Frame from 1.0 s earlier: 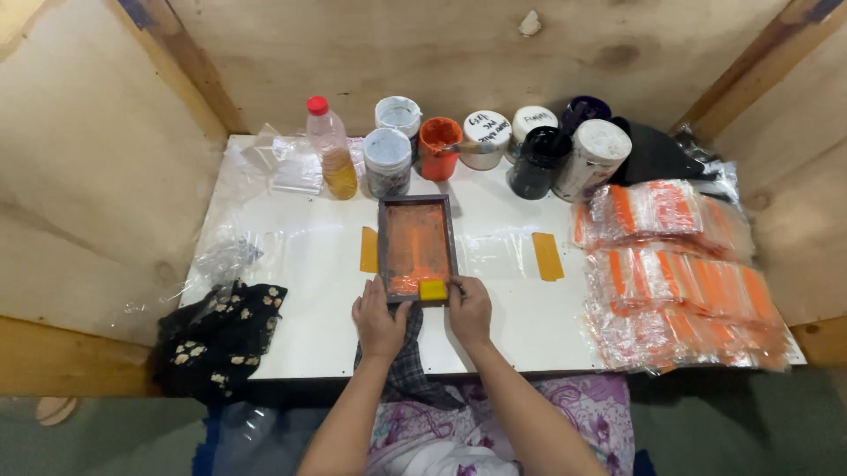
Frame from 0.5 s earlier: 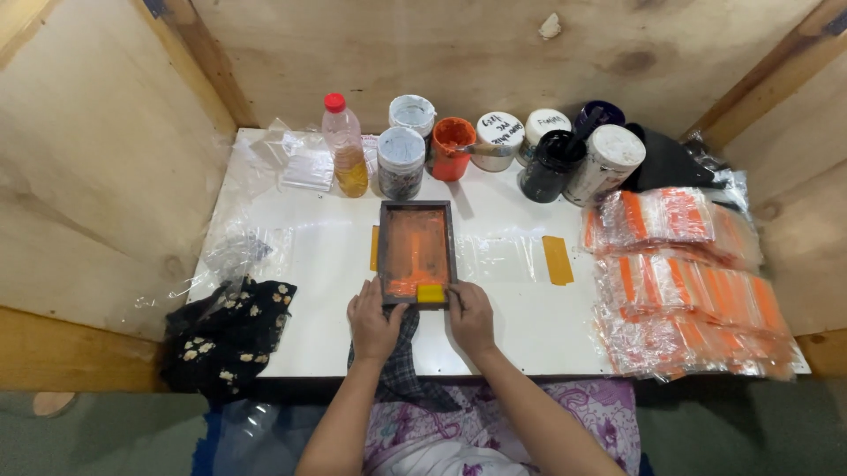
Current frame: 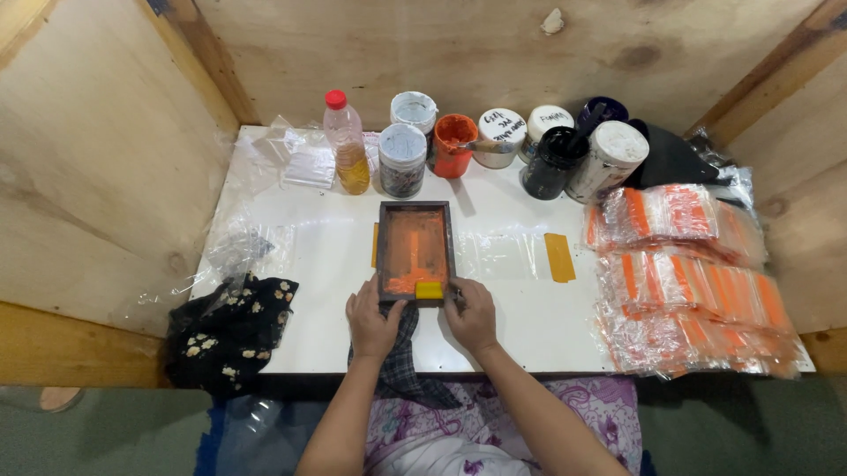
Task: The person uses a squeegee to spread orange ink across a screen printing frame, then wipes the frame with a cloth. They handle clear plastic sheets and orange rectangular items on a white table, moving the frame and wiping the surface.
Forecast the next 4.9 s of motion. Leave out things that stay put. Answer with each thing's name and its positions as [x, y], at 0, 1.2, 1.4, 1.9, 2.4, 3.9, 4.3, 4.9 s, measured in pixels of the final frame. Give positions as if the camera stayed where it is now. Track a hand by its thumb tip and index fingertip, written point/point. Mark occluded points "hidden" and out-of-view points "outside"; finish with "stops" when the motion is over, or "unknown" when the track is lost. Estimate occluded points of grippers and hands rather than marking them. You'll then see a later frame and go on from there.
dark screen printing frame with orange ink: [416, 254] [410, 255] [406, 256] [407, 256] [408, 255] [356, 249] [423, 251] [419, 254]
dark plaid cloth: [400, 364] [388, 368] [360, 369] [264, 314] stops
small yellow squeegee: [429, 290] [424, 296] [418, 295] [419, 296] [418, 297] [373, 289] [430, 291] [429, 294]
left hand: [405, 301]/[377, 275] [390, 319]/[365, 285] [336, 316]/[339, 294] [311, 247]/[301, 230] [372, 277]/[376, 261] [327, 291]/[319, 278] [387, 276]/[382, 266] [385, 279]/[381, 270]
right hand: [445, 293]/[449, 284] [447, 299]/[448, 289] [449, 297]/[449, 286] [450, 291]/[450, 280] [444, 282]/[437, 273] [459, 280]/[451, 274] stops

